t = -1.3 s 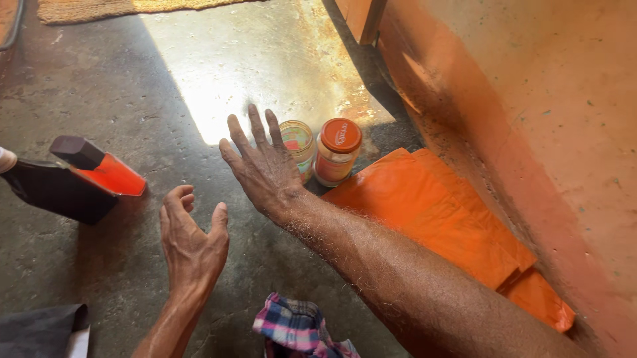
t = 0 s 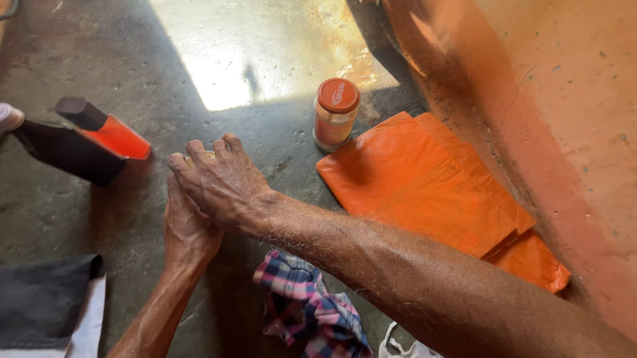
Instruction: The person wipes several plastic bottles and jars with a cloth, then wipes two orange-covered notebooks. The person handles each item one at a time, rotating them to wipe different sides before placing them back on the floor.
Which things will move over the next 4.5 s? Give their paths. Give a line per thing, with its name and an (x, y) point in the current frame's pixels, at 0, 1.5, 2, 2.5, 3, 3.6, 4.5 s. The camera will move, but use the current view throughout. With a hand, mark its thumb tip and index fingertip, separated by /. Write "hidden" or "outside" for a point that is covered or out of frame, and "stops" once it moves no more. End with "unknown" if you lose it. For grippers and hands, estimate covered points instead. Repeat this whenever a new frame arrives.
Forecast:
open jar with red and green label: (201, 159) (172, 288) (179, 316) (187, 349) outside (225, 347) outside
pink and blue plaid cloth: (307, 308) (220, 314) outside outside (127, 343) (153, 287) (172, 305)
left hand: (237, 200)/(194, 162) (202, 308)/(160, 265) (150, 338)/(169, 277) (101, 305)/(163, 260) (128, 298)/(180, 259) (149, 299)/(189, 263) (162, 299)/(193, 265)
right hand: (209, 204)/(180, 157) (214, 277)/(214, 250) (145, 294)/(159, 258) outside/(122, 293) (146, 298)/(167, 250) (178, 250)/(185, 237) (190, 275)/(179, 266)

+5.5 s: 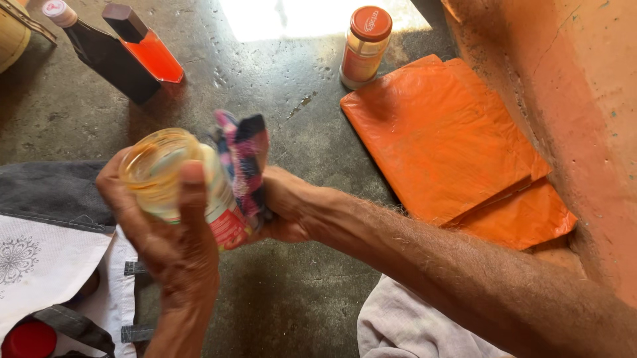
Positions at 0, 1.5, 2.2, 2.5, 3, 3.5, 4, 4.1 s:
open jar with red and green label: (187, 189) (147, 124) (145, 118) (151, 115) stops
jar with orange lid: (365, 47) (365, 47) (365, 47) (365, 47) (365, 47) (365, 47) (366, 30) (367, 29)
pink and blue plaid cloth: (244, 164) (253, 211) stops
left hand: (198, 173)/(150, 156) (171, 143)/(115, 140) (178, 150)/(126, 155) (218, 143)/(179, 139) (311, 104)/(275, 67) (330, 94)/(297, 53) (349, 94)/(324, 36) (351, 93)/(328, 38)
right hand: (229, 173)/(208, 195) (153, 155)/(179, 135) (173, 151)/(187, 108) (240, 139)/(230, 87) (309, 115)/(298, 55) (305, 104)/(296, 55) (329, 89)/(327, 30) (333, 84)/(331, 26)

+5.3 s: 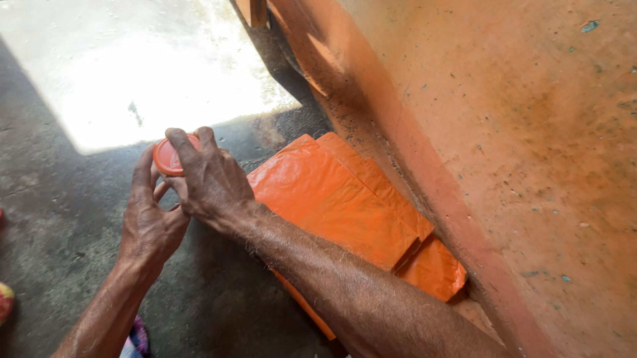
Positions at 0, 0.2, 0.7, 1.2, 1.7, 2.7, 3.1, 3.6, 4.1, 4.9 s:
jar with orange lid: (176, 162) (138, 192) (66, 284) (24, 352) (18, 353) (6, 354) outside (31, 356) outside outside
pink and blue plaid cloth: (136, 341) (136, 341) (136, 341) outside outside (50, 332) (129, 348) outside outside outside
left hand: (202, 197)/(157, 145) (175, 209)/(121, 165) (103, 295)/(36, 251) (79, 340)/outside (75, 340)/(11, 299) (93, 345)/(7, 311) (82, 338)/(5, 313) (83, 341)/(12, 314) (84, 344)/(23, 313) (92, 347)/(23, 318)
right hand: (166, 176)/(170, 131) (134, 214)/(138, 158) (84, 316)/(121, 262) outside outside (13, 285)/(31, 286) (123, 301)/(118, 278) (154, 351)/(140, 324) outside (142, 320)/(138, 311)

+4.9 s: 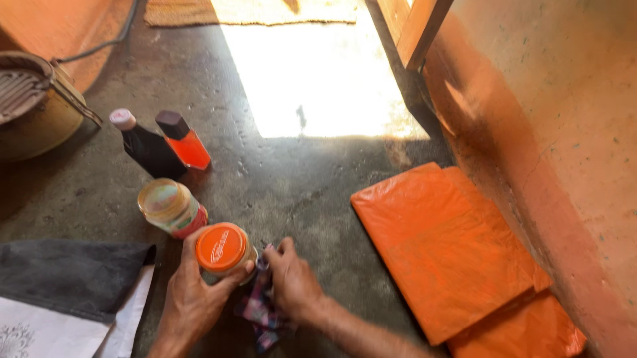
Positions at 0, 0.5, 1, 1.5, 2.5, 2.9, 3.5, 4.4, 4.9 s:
jar with orange lid: (226, 255) (226, 278) (236, 270) (241, 274) (237, 271) (229, 293) (232, 284) (237, 270) (234, 270)
pink and blue plaid cloth: (263, 303) (198, 255) (248, 259) (271, 291) (264, 267) (198, 262) (202, 257) (269, 299) (278, 312)
left hand: (250, 264)/(214, 228) (259, 281)/(236, 254) (261, 292)/(232, 249) (263, 297)/(234, 254) (258, 294)/(235, 255) (250, 291)/(235, 266) (249, 288)/(241, 262) (256, 294)/(229, 246) (264, 284)/(219, 241)
right hand: (268, 265)/(266, 257) (203, 234)/(204, 229) (236, 220)/(227, 221) (249, 234)/(233, 246) (248, 220)/(243, 211) (206, 274)/(213, 254) (208, 278)/(205, 256) (248, 224)/(234, 240) (248, 226)/(232, 240)

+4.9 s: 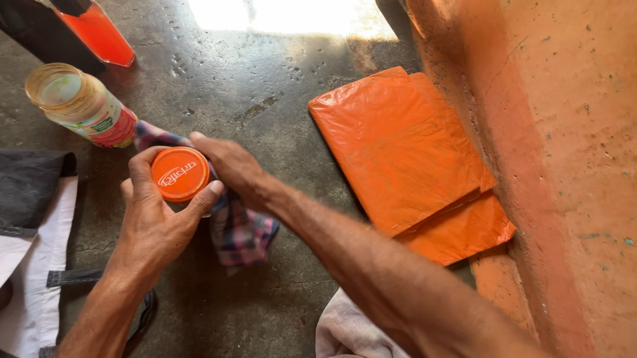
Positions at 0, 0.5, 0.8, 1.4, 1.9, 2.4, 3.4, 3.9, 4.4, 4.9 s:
jar with orange lid: (183, 179) (200, 185) (195, 183) (195, 183) (188, 180) (200, 184) (205, 165) (207, 156) (192, 202) (211, 174)
pink and blue plaid cloth: (237, 224) (247, 221) (244, 205) (239, 207) (227, 215) (232, 206) (255, 194) (225, 178) (244, 172) (262, 201)
left hand: (219, 194)/(162, 148) (210, 211)/(185, 155) (220, 206)/(179, 154) (221, 200)/(178, 162) (192, 214)/(175, 160) (215, 213)/(171, 168) (223, 207)/(217, 185) (223, 206)/(197, 159) (221, 198)/(211, 171) (241, 193)/(207, 161)
right hand: (197, 134)/(180, 152) (206, 135)/(195, 158) (213, 134)/(210, 144) (219, 187)/(211, 146) (218, 184)/(207, 147) (224, 176)/(215, 148) (192, 218)/(186, 195) (214, 229)/(190, 208) (181, 184)/(176, 159) (252, 171)/(252, 167)

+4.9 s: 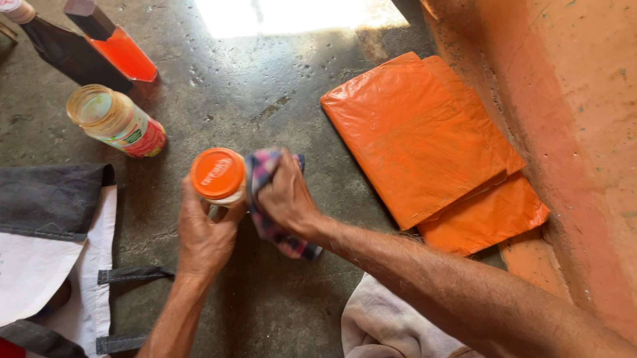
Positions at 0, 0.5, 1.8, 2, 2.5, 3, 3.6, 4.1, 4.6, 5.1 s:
jar with orange lid: (220, 179) (192, 150) (163, 125) stops
left hand: (251, 195)/(216, 167) (221, 165)/(166, 144) (205, 175)/(185, 154) (230, 158)/(210, 133) (312, 90)/(299, 41) (315, 71)/(313, 7) (313, 68)/(312, 10) (314, 84)/(325, 42) (328, 90)/(330, 63) (326, 125)/(335, 104)
right hand: (262, 173)/(261, 169) (229, 187)/(225, 145) (225, 165)/(207, 124) (260, 134)/(240, 89) (309, 84)/(310, 8) (308, 74)/outside (321, 57)/outside (318, 80)/(327, 36) (324, 91)/(328, 60) (329, 133)/(326, 102)

